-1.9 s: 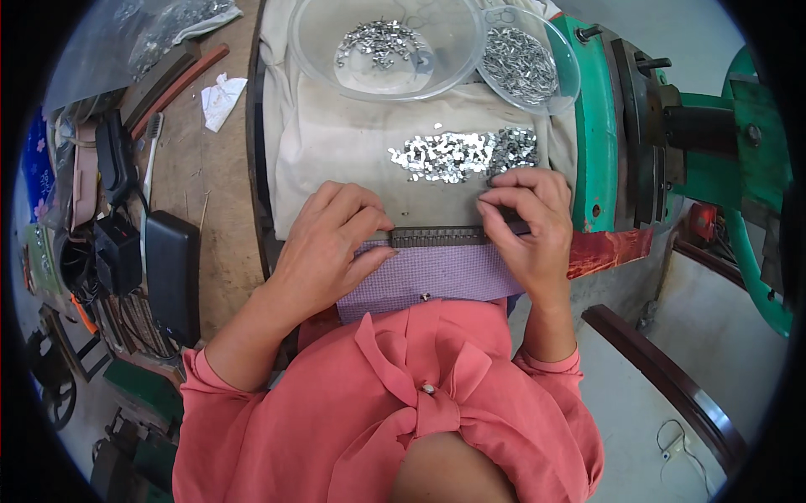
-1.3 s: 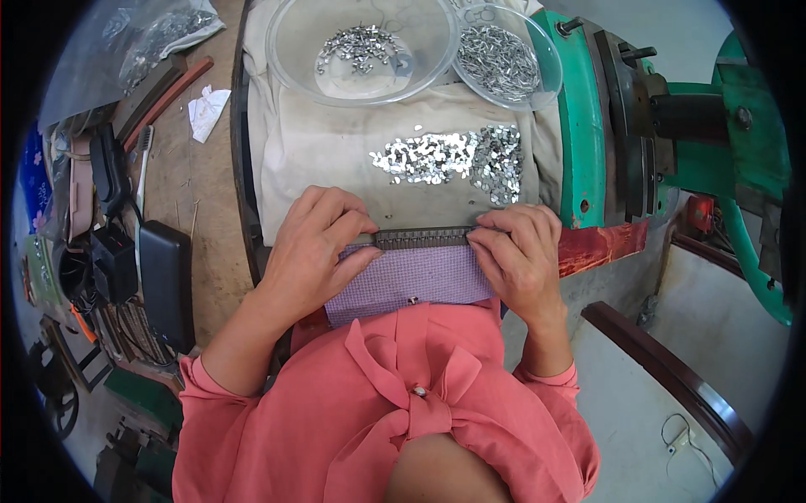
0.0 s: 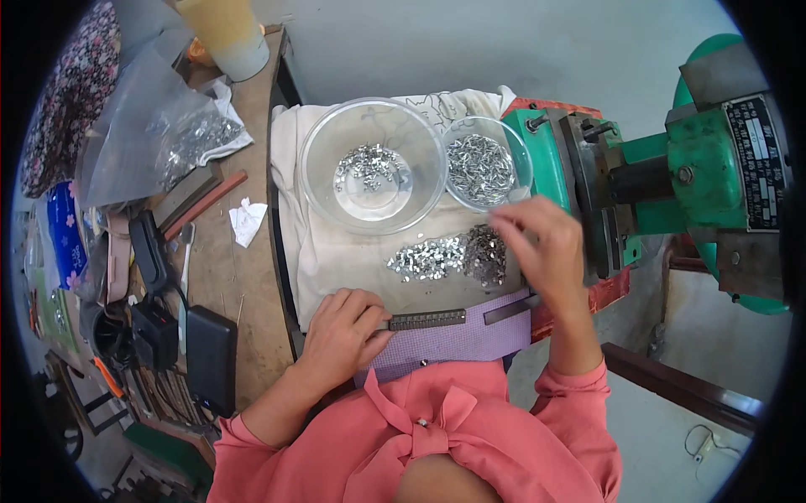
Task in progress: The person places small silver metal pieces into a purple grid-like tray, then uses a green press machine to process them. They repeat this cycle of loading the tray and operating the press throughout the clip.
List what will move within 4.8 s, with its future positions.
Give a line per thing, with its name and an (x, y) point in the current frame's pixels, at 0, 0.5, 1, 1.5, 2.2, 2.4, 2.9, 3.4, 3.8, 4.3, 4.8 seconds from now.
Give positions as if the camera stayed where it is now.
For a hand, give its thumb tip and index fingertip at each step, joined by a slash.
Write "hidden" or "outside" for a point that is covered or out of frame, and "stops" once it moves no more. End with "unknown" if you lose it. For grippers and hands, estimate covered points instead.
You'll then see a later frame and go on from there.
bunch of small silver metal pins: hidden hidden hidden (491, 166) (514, 149) (512, 150) (513, 139) (509, 136) (508, 137) (484, 141) (464, 230)
left hand: (386, 338)/(385, 319) (390, 333)/(383, 306) (425, 351)/(422, 328) (484, 201)/(480, 175) (501, 151)/(499, 136) (500, 149)/(496, 137) (507, 135)/(505, 136) (500, 138)/(504, 137) (498, 141)/(500, 138) (478, 155)/(471, 132) (412, 256)/(423, 239)
right hand: (491, 232)/(492, 218) (455, 164)/(457, 153) (464, 159)/(464, 149) (486, 153)/(485, 153) (520, 145)/(507, 145) (518, 144)/(503, 145) (519, 137)/(499, 138) (516, 137)/(504, 138) (515, 139)/(498, 138) (492, 143)/(487, 143) (470, 226)/(468, 225)

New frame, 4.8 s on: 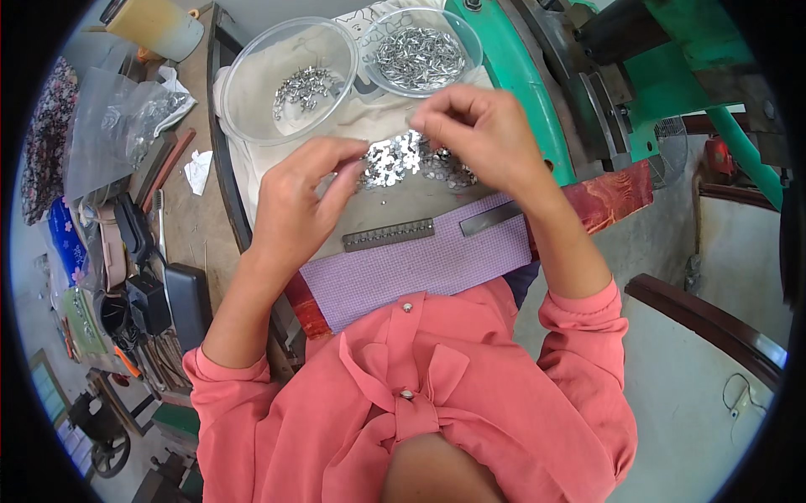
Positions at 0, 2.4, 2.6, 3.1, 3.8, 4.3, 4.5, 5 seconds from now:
bunch of small silver metal pins: (412, 127) hidden hidden hidden hidden hidden (415, 187) (416, 180)
left hand: (351, 163)/(359, 143) (351, 262)/(344, 233) (350, 265)/(344, 236) (353, 265)/(349, 245) (351, 263)/(346, 246) (349, 262)/(345, 241) stops
right hand: (415, 120)/(417, 122) (420, 191)/(424, 184) (422, 192)/(425, 183) (426, 189)/(429, 182) (428, 183)/(432, 178) (431, 184)/(434, 178) (420, 191)/(426, 182) (419, 187)/(420, 178)

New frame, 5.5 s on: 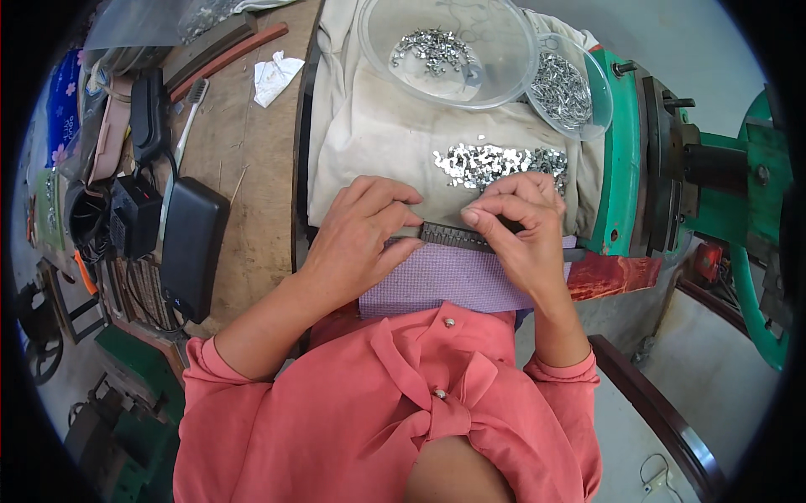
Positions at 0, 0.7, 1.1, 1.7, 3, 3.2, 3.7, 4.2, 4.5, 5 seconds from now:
bunch of small silver metal pins: (465, 213) (429, 221) (430, 225) (433, 224) (444, 226) (449, 227) (456, 229) (458, 230) (467, 230) (472, 232)
right hand: (465, 219)/(469, 210) (436, 229)/(443, 219) (438, 232)/(445, 221) (442, 232)/(447, 218) (453, 237)/(456, 220) (455, 238)/(459, 223) (465, 241)/(471, 226) (465, 239)/(473, 226) (475, 241)/(482, 229) (477, 241)/(485, 228)

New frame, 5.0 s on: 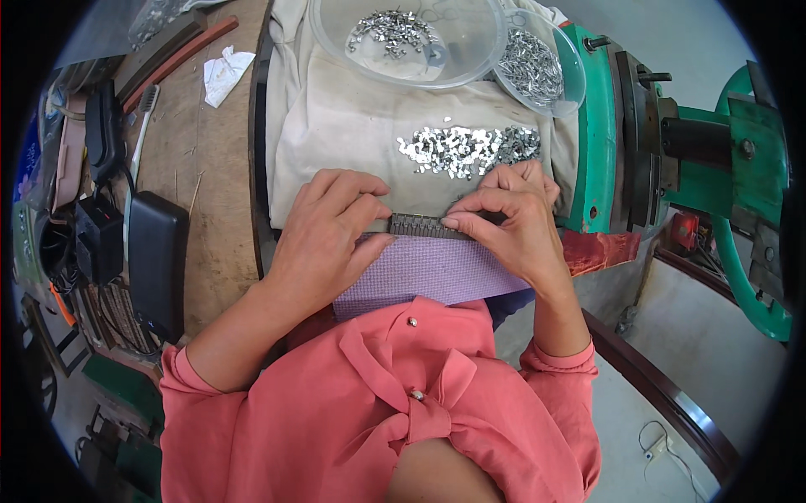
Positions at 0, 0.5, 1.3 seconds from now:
bunch of small silver metal pins: (443, 219) (457, 221) (469, 224)
right hand: (449, 227)/(457, 214) (463, 229)/(471, 217) (475, 232)/(481, 219)

